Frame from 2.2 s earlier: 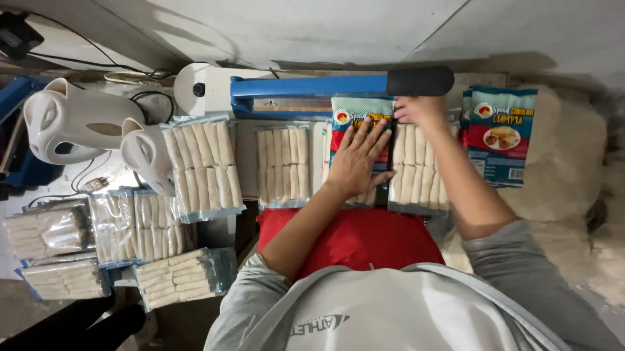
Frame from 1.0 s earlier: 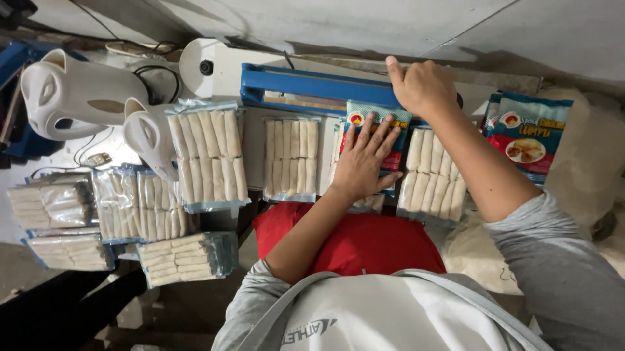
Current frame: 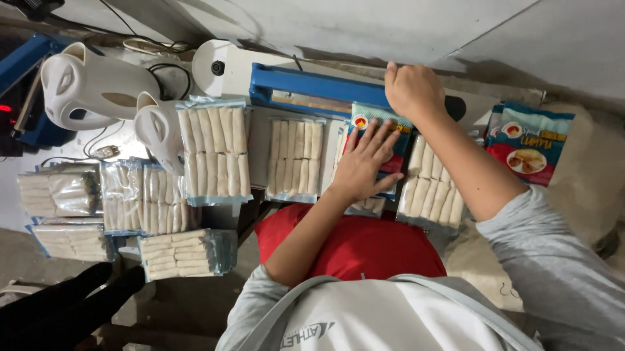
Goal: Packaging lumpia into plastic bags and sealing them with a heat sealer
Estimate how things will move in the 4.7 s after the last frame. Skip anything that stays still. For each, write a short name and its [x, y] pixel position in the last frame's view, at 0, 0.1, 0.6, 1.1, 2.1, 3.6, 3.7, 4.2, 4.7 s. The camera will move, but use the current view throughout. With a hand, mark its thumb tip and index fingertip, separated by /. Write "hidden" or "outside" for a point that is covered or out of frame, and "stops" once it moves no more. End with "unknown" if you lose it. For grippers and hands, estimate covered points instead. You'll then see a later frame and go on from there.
blue heat sealer lever with black grip: [355, 92] [356, 92] [362, 95] [370, 93] stops
teal and red bag of lumpia: [377, 149] [377, 150] [378, 153] [377, 154] [536, 161] stops
teal and red bag of lumpia: [296, 159] [296, 159] [296, 159] [295, 158] [316, 200] [359, 193] [361, 192] [364, 191] [371, 182]
left hand: [404, 175]/[397, 131] [382, 159]/[374, 127] [373, 163]/[355, 131] [300, 182]/[276, 162] [304, 220]/[292, 176] [353, 179]/[360, 179] [360, 184]/[364, 185] [353, 194]/[356, 172] [360, 172]/[363, 172]
right hand: [391, 63]/[403, 98] [390, 64]/[404, 102] [405, 58]/[397, 90] [392, 171]/[404, 145] [553, 170]/[563, 155] [384, 213]/[363, 196] [383, 212]/[372, 199] [382, 199]/[375, 191] [402, 177]/[406, 175]

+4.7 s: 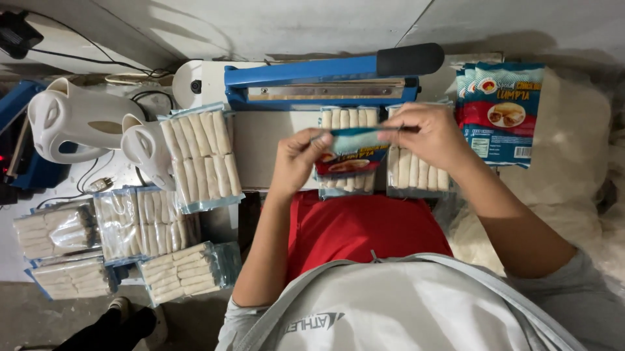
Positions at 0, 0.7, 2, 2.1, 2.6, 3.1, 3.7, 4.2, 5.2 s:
blue heat sealer lever with black grip: [335, 67] [335, 67] [325, 78] [326, 78] [326, 80] [328, 78] [326, 79] [334, 76] [333, 72]
teal and red bag of lumpia: [352, 152] [353, 129] [351, 135] [352, 134] [352, 135] [353, 134] [354, 134] [352, 135] [282, 153]
left hand: [335, 138]/[339, 138] [320, 84]/[319, 91] [383, 150]/[371, 107] [384, 150]/[371, 106] [384, 150]/[372, 108] [384, 150]/[372, 108] [353, 135]/[332, 105] [354, 138]/[319, 110] [399, 182]/[384, 154]
right hand: [376, 136]/[379, 133] [377, 85]/[383, 81] [360, 47]/[379, 84] [360, 48]/[379, 82] [358, 49]/[384, 84] [353, 45]/[372, 80] [354, 44]/[371, 78] [374, 32]/[367, 58] [427, 179]/[457, 152]

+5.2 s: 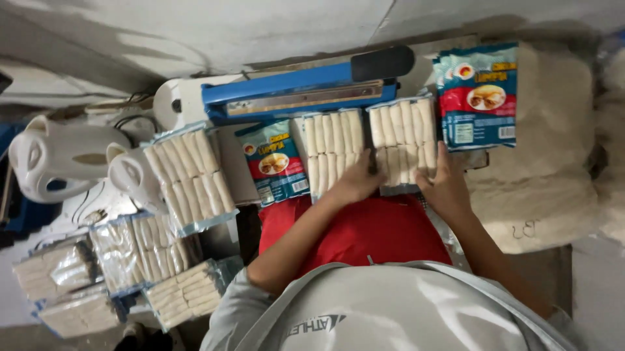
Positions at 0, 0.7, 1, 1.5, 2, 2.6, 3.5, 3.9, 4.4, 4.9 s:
teal and red bag of lumpia: [403, 144] [355, 145] [344, 143] [343, 146] [343, 143] [328, 149] [332, 131] stops
left hand: [388, 178]/[371, 152] [327, 173]/[328, 139] [332, 153]/[328, 135] [324, 143]/[323, 133] [324, 144]/[324, 133] [309, 108]/[307, 114] [368, 152]/[361, 110] [365, 145]/[359, 107] stops
right hand: [415, 173]/[441, 141] [395, 158]/[378, 132] [366, 151]/[363, 125] [360, 150]/[361, 145] [358, 137]/[357, 127] [355, 105]/[354, 104] [368, 87]/[364, 85] [331, 46]/[353, 71] [334, 52]/[357, 79] [342, 56]/[361, 75]

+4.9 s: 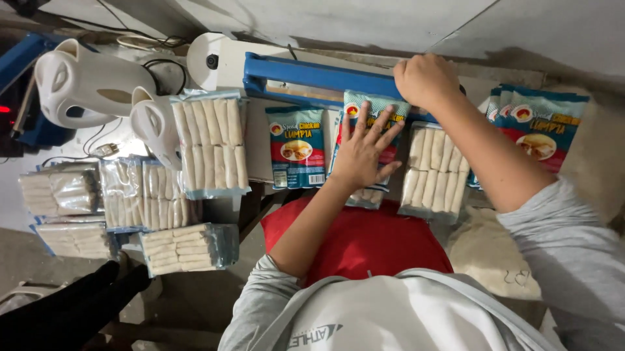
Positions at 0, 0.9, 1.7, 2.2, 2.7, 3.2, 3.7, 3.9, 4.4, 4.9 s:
teal and red bag of lumpia: [371, 140] [368, 141] [359, 138] [302, 147] stops
teal and red bag of lumpia: [436, 172] [436, 172] [436, 172] [436, 172] [436, 178] [391, 161] [392, 158] [368, 163] [373, 138] [374, 139]
left hand: [404, 164]/[403, 121] [401, 158]/[402, 117] [382, 171]/[349, 116] [344, 160]/[330, 146] [434, 210]/[424, 167] [370, 193]/[368, 159] [374, 160]/[375, 154] [354, 123]/[355, 124] [348, 91]/[349, 94] [404, 167]/[408, 126]
right hand: [406, 64]/[420, 90] [391, 51]/[405, 84] [459, 96]/[442, 86] [455, 215]/[473, 184] [458, 206]/[474, 189] [444, 186]/[432, 166] [411, 171]/[418, 162] [413, 135]/[415, 132] [406, 96]/[414, 91] [433, 93]/[439, 99]

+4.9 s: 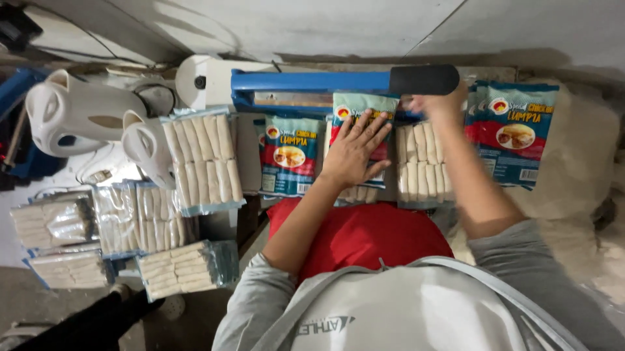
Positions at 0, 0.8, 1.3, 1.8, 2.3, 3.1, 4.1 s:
teal and red bag of lumpia: [360, 139] [360, 144] [361, 143] [363, 143] [361, 140] [359, 146] [282, 156]
left hand: [391, 162]/[390, 123] [390, 164]/[383, 122] [390, 162]/[383, 120] [390, 165]/[383, 123] [364, 143]/[357, 116] [358, 149]/[329, 128] [309, 159]/[264, 127]
right hand: [411, 91]/[418, 96] [375, 63]/[395, 98] [372, 60]/[397, 97] [359, 52]/[385, 91] [360, 56]/[381, 91] [402, 48]/[390, 68] [428, 198]/[435, 176]

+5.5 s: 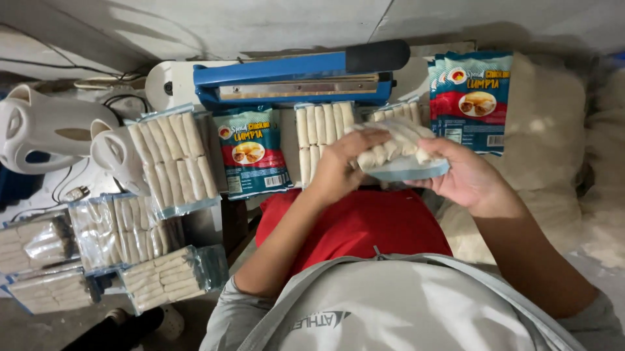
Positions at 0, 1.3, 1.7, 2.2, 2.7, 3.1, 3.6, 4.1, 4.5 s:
teal and red bag of lumpia: [398, 153] [325, 141] [328, 138] [331, 126] [328, 121] stops
left hand: [380, 161]/[390, 137] [298, 143]/[311, 134] [308, 95]/[302, 101] [293, 84]/[292, 91] [360, 141]/[349, 100] [358, 142]/[350, 99] [357, 133]/[336, 92] stops
right hand: [420, 137]/[405, 143] [346, 132]/[347, 126] [346, 91]/[353, 92] [351, 80]/[356, 74] outside/[368, 22] [325, 31]/[351, 65] [329, 34]/[353, 66] [324, 19]/[348, 52] [314, 32]/[337, 62]

